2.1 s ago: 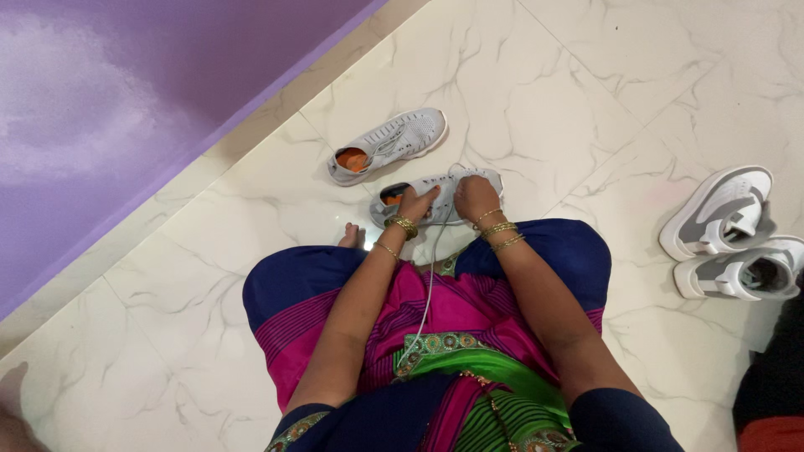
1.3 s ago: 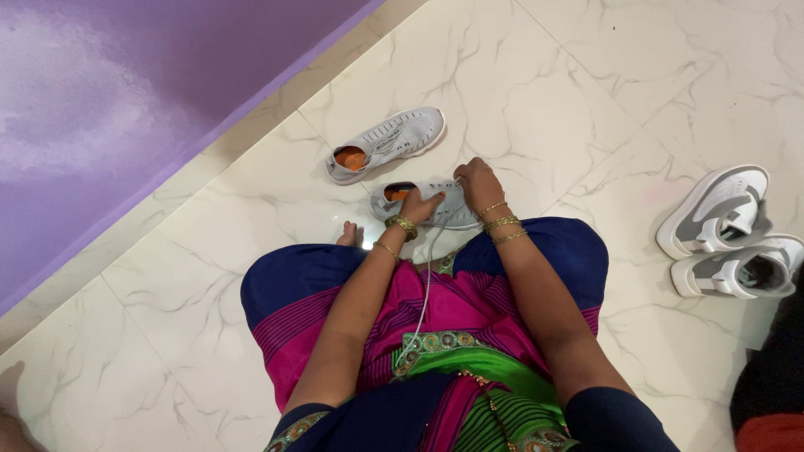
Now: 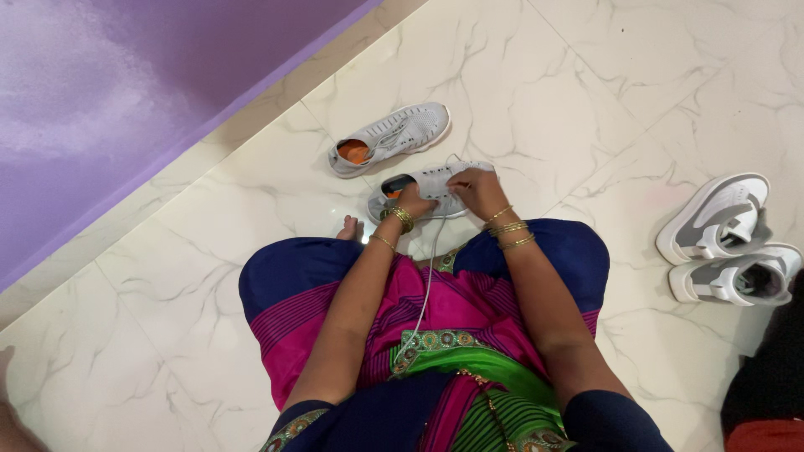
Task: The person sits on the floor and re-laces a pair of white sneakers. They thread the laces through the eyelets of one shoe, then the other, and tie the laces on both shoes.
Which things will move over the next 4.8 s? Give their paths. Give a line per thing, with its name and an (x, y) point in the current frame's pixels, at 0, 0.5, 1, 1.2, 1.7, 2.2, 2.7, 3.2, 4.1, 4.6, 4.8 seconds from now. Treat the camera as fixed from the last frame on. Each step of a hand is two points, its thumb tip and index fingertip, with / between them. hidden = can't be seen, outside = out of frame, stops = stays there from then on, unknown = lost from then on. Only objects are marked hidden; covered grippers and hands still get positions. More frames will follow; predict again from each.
grey shoelace: (447, 198) (446, 206) (445, 206) (444, 209) (442, 220) (441, 220) (450, 196) (446, 192) (456, 188) (440, 201) (439, 215)
left hand: (438, 204)/(431, 196) (438, 202)/(434, 193) (438, 201)/(433, 193) (438, 202)/(433, 192) (437, 202)/(426, 193) (438, 202)/(430, 193) (437, 200)/(431, 190) (415, 182)/(414, 187) (426, 196)/(421, 199) (432, 191)/(431, 193) (424, 173)/(420, 195)
right hand: (455, 188)/(451, 183) (456, 188)/(454, 181) (454, 187)/(452, 179) (450, 189)/(449, 183) (444, 199)/(445, 197) (442, 187)/(445, 186) (492, 183)/(496, 173) (480, 178)/(476, 169) (492, 152)/(498, 148) (447, 200)/(442, 194) (434, 206)/(431, 203)

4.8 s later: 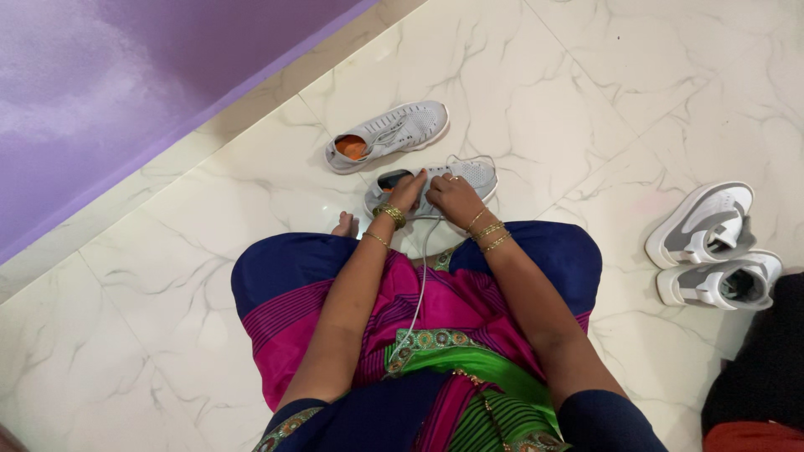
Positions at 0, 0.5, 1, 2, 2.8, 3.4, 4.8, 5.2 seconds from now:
grey shoelace: (438, 213) (468, 192) (487, 186) (446, 203) (444, 206) (459, 173) (436, 213) (434, 214)
left hand: (424, 170)/(419, 192) (427, 175)/(428, 187) (427, 178)/(430, 177) (430, 180)/(432, 181) (433, 185)/(432, 182) (432, 180)/(432, 184) (427, 202)/(425, 195) (425, 201)/(426, 191)
right hand: (434, 204)/(431, 201) (569, 154)/(567, 157) (609, 143)/(610, 136) (443, 172)/(443, 170) (435, 175)/(435, 172) (572, 148)/(572, 149) (441, 191)/(441, 189) (436, 194)/(435, 188)

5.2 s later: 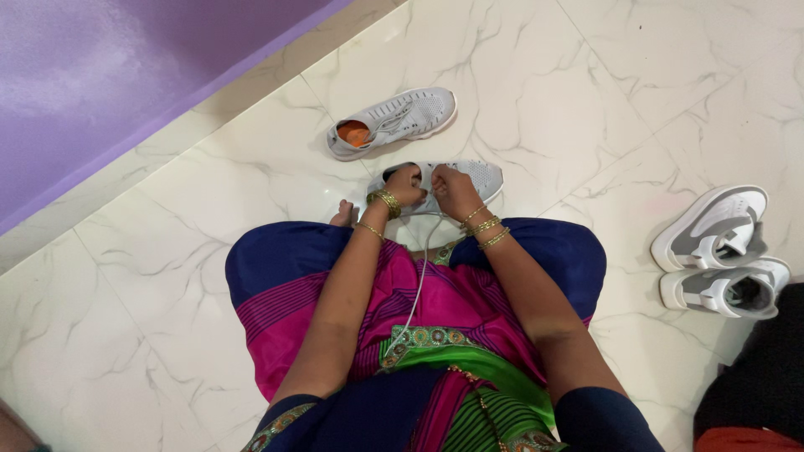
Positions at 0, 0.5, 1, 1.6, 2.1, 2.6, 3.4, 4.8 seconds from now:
grey shoelace: (435, 207) (441, 187) (446, 190) (448, 203) (444, 223) (447, 218) (520, 177) (464, 171)
left hand: (425, 195)/(426, 185) (426, 196)/(423, 187) (433, 196)/(426, 187) (432, 171)/(432, 172) (431, 171)/(436, 173) (427, 167)/(431, 166) (430, 169)/(433, 165) (446, 171)/(446, 172)
right hand: (436, 189)/(435, 183) (447, 170)/(446, 168) (465, 191)/(466, 190) (412, 327)/(390, 308) (423, 296)/(415, 295) (435, 265)/(426, 259) (712, 169)/(719, 163) (453, 160)/(456, 157)

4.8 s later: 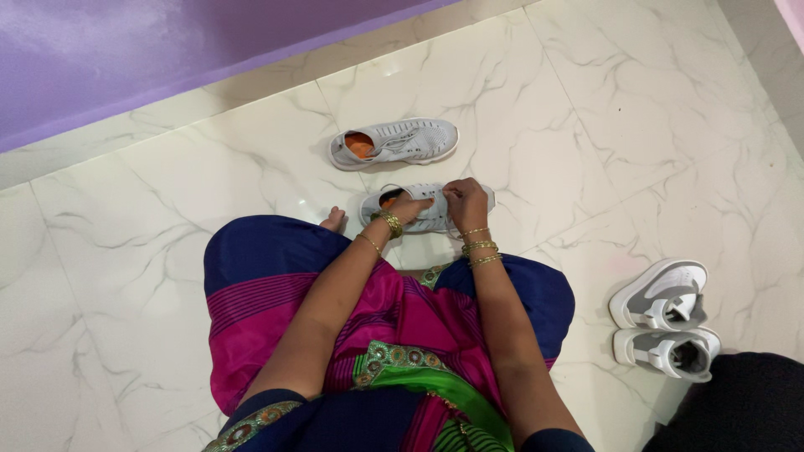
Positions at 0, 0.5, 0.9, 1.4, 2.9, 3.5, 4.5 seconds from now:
grey shoelace: (442, 206) (438, 203) (450, 183) (486, 195) (436, 210) (446, 194) (436, 195)
left hand: (434, 200)/(431, 202) (434, 201)/(431, 200) (429, 193)/(428, 189) (426, 186)/(422, 197) (429, 206)/(426, 182) (430, 209)/(425, 193) (426, 189)/(426, 189)
right hand: (445, 192)/(449, 189) (441, 192)/(442, 185) (495, 176)/(494, 175) (625, 220)/(625, 223) (437, 204)/(440, 197) (465, 181)/(464, 179) (442, 182)/(440, 178)

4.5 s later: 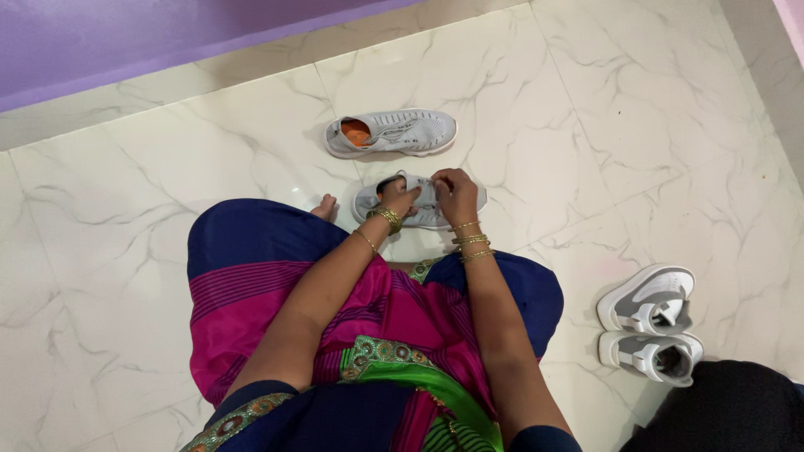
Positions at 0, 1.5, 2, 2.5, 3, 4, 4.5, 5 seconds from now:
grey shoelace: (428, 195) (429, 193) (435, 193) (434, 175) (442, 178) (431, 181) stops
left hand: (420, 188)/(420, 189) (426, 190)/(417, 193) (425, 191)/(416, 199) (406, 153)/(415, 164) (433, 179)/(433, 187) (417, 157)/(423, 156) (404, 150)/(413, 147) (416, 159)/(423, 155)
right hand: (439, 182)/(437, 178) (436, 171)/(436, 168) (459, 185)/(458, 183) (463, 182)/(461, 178) (472, 177)/(472, 173) (400, 211)/(411, 210) (399, 199)/(404, 195) (434, 221)/(430, 208)

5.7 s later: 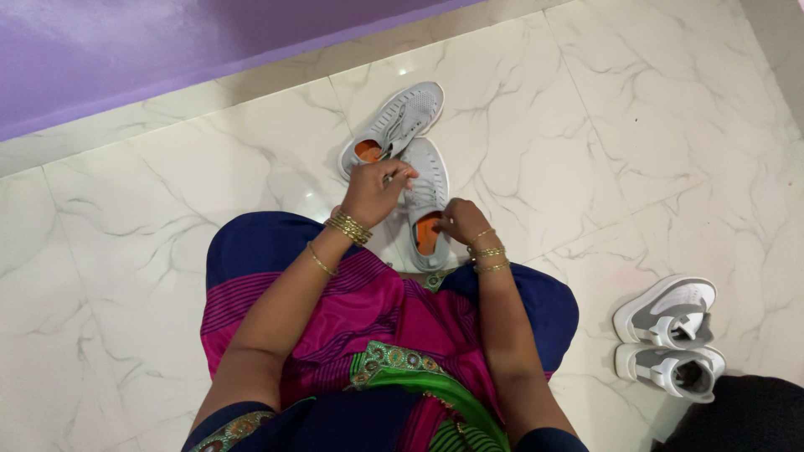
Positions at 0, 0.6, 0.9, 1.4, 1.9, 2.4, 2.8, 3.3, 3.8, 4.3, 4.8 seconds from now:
grey shoelace: (422, 195) (429, 197) (442, 199) (420, 199) (419, 207) (417, 205) (421, 200) stops
left hand: (405, 172)/(413, 175) (425, 170)/(432, 171) (410, 181)/(411, 177) (407, 218)/(396, 207) (406, 214)/(404, 212) (413, 210)/(416, 208) (416, 205)/(416, 200) (419, 205)/(417, 212) (420, 205)/(414, 212) (419, 203)/(418, 208) (423, 204)/(417, 204)
right hand: (436, 227)/(449, 221) (442, 212)/(440, 217) (534, 177)/(527, 183) (441, 220)/(440, 195) (430, 224)/(429, 213) (423, 206)/(422, 202) (424, 199)/(422, 196) (431, 193)/(433, 188) (427, 200)/(427, 194) (423, 212)/(428, 196) (429, 202)/(432, 198)

